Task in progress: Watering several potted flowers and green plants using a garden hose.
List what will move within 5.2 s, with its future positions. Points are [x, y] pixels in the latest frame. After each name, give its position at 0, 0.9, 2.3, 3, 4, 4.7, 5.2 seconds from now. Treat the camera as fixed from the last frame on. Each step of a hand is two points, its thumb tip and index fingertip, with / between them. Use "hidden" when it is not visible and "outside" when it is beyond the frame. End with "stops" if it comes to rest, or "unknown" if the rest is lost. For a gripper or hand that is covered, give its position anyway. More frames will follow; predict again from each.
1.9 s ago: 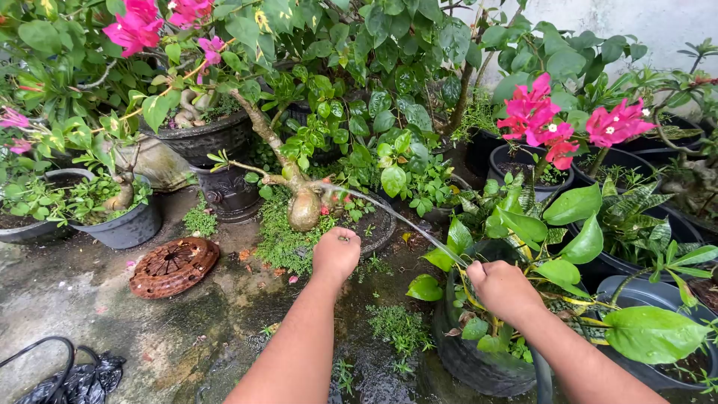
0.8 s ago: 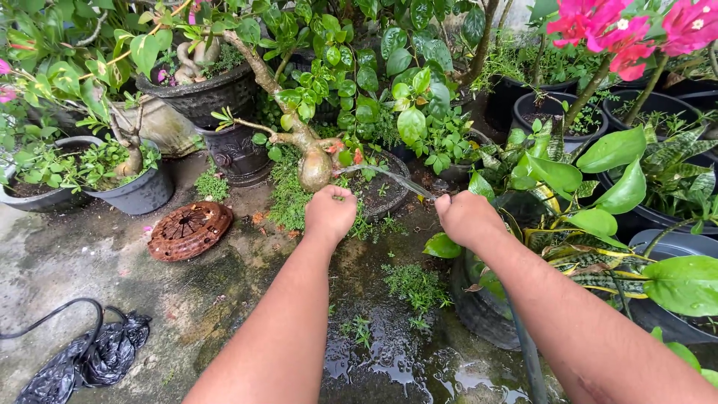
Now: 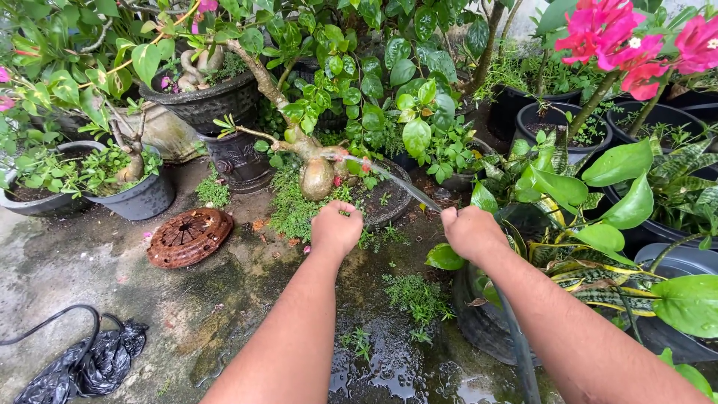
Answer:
blue-gray garden hose: [518, 342] [557, 338] outside outside outside outside outside
left hand: [358, 217]/[356, 215] [382, 214]/[379, 212] outside outside outside outside outside
right hand: [450, 210]/[459, 231] [500, 204]/[509, 227] outside outside outside stops

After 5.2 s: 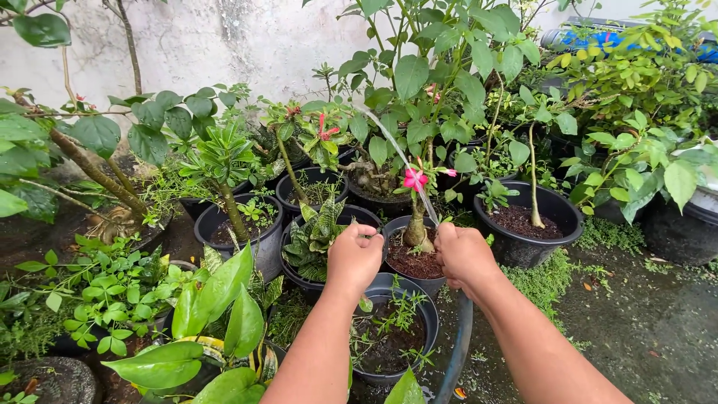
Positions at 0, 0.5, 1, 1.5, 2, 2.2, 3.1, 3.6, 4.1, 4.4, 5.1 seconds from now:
blue-gray garden hose: [461, 340] [454, 348] [454, 350] [450, 355] [449, 364] [447, 364] [448, 355] [444, 361] [432, 373] [433, 372] [500, 393]
left hand: [379, 239]/[374, 235] [376, 236]/[369, 230] [377, 236]/[370, 229] [374, 236]/[367, 230] [372, 235]/[365, 230] [377, 219]/[370, 214] [387, 222]/[380, 216] [387, 223]/[380, 216] [381, 222]/[374, 215] [387, 224]/[379, 216] [457, 227]/[448, 215]
right hand: [442, 229]/[440, 248] [441, 228]/[438, 245] [440, 228]/[435, 247] [441, 231]/[436, 248] [438, 237]/[432, 256] [436, 236]/[432, 253] [438, 227]/[433, 246] [442, 226]/[439, 249] [436, 225]/[436, 244] [437, 229]/[434, 246] [556, 253]/[550, 268]

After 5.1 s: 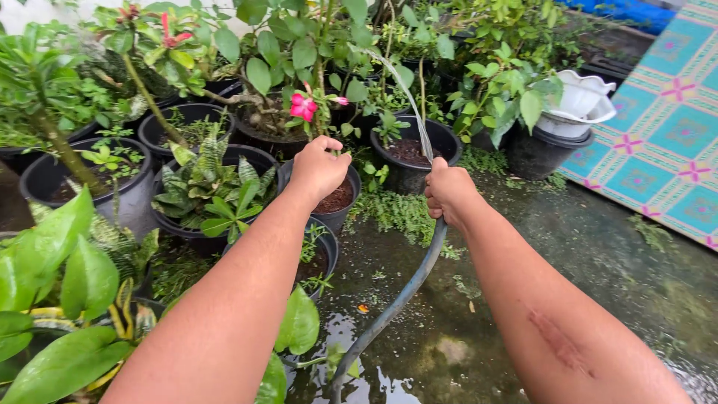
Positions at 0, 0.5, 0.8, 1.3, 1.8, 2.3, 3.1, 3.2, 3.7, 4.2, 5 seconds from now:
blue-gray garden hose: [404, 296] [416, 294] [416, 298] [432, 295] [437, 300] [432, 300] [432, 299] [432, 298] [432, 297] [442, 297] [445, 298]
left hand: [347, 158]/[338, 149] [380, 155]/[372, 142] [384, 157]/[376, 146] [384, 167]/[376, 155] [379, 170]/[370, 159] [374, 172]/[367, 161] [374, 172]/[369, 160] [374, 172]/[368, 160] [374, 173]/[368, 161] [382, 172]/[376, 159] [383, 176]/[377, 165]
right hand: [434, 167]/[431, 181] [457, 164]/[451, 179] [461, 166]/[455, 181] [481, 174]/[471, 190] [473, 181]/[467, 197] [461, 183]/[456, 197] [464, 182]/[456, 196] [463, 181]/[456, 196] [464, 180]/[457, 195] [488, 184]/[481, 198] [495, 186]/[487, 200]

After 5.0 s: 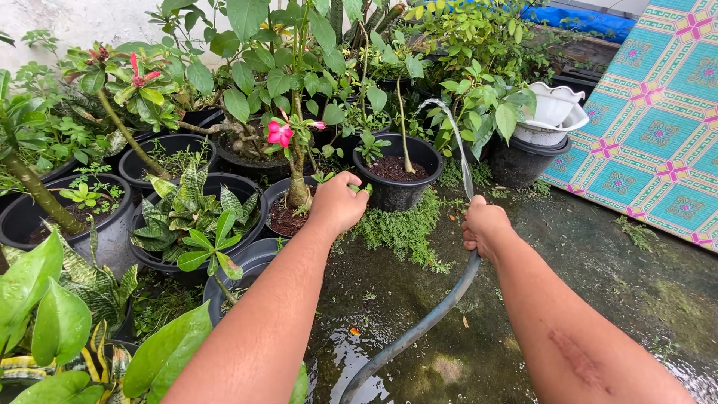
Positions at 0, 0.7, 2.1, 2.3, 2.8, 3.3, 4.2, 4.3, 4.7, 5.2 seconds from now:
blue-gray garden hose: [433, 318] [437, 327] [404, 319] [408, 318] [423, 314] [435, 319] stops
left hand: [363, 197]/[357, 187] [365, 200]/[360, 189] [426, 178]/[428, 207] [435, 200]/[431, 216] [400, 174]/[399, 194] [323, 161]/[328, 192] [324, 202]/[315, 217] [325, 203]/[315, 217] [326, 205]/[317, 219] [329, 207]/[319, 220]
right hand: [476, 201]/[469, 216] [468, 210]/[462, 225] [412, 198]/[416, 222] [417, 203]/[419, 216] [457, 196]/[449, 216] [471, 208]/[463, 226] [466, 206]/[458, 223] stops

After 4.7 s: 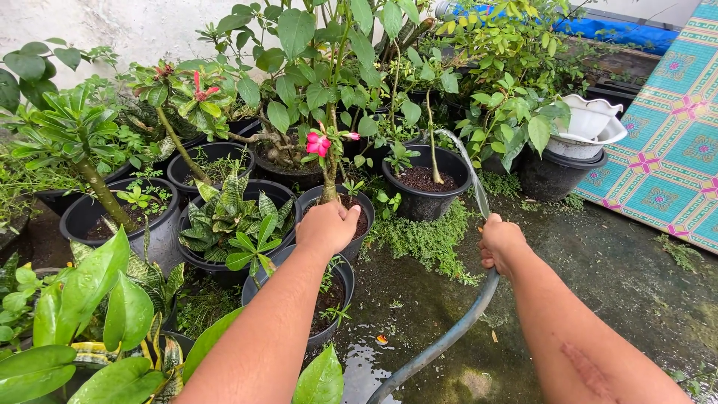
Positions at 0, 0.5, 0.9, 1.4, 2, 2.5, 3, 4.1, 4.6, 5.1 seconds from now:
blue-gray garden hose: [457, 330] [458, 331] [457, 330] [457, 330] [455, 329] [460, 325] [453, 327] [482, 352] [480, 342] [480, 335]
left hand: [356, 210]/[346, 223] [359, 212]/[348, 224] [358, 212]/[347, 224] [360, 212]/[349, 225] [362, 214]/[351, 225] [360, 215]/[349, 227] [361, 216]/[350, 228] [363, 221]/[351, 233] stops
right hand: [493, 219]/[486, 236] [493, 221]/[484, 237] [490, 219]/[483, 234] [491, 219]/[483, 234] [490, 215]/[482, 231] [506, 208]/[498, 223] [496, 209]/[488, 227] [528, 250]/[521, 263] [556, 231]/[543, 248] [576, 225]/[558, 242]

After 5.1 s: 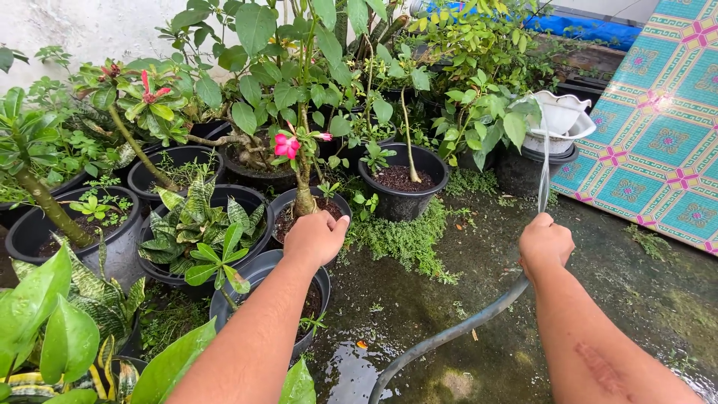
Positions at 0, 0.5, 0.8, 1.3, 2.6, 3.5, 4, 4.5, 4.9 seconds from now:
blue-gray garden hose: [462, 328] [472, 334] [469, 331] [431, 322] [365, 324] [340, 309] [323, 318] [319, 321] [321, 324]
left hand: [346, 220]/[335, 234] [347, 223]/[337, 235] [346, 223]/[335, 238] [336, 224]/[324, 236] [223, 221]/[212, 230] [173, 248]/[162, 252] [158, 253]/[137, 260] [150, 257]/[129, 265] [153, 260]/[130, 263]
right hand: [548, 217]/[533, 234] [502, 223]/[499, 240] [442, 226]/[445, 242] [402, 215]/[403, 230] [306, 211]/[323, 238] [285, 213]/[299, 228] [253, 223]/[273, 248] [245, 239]/[263, 259] [241, 246]/[263, 267]

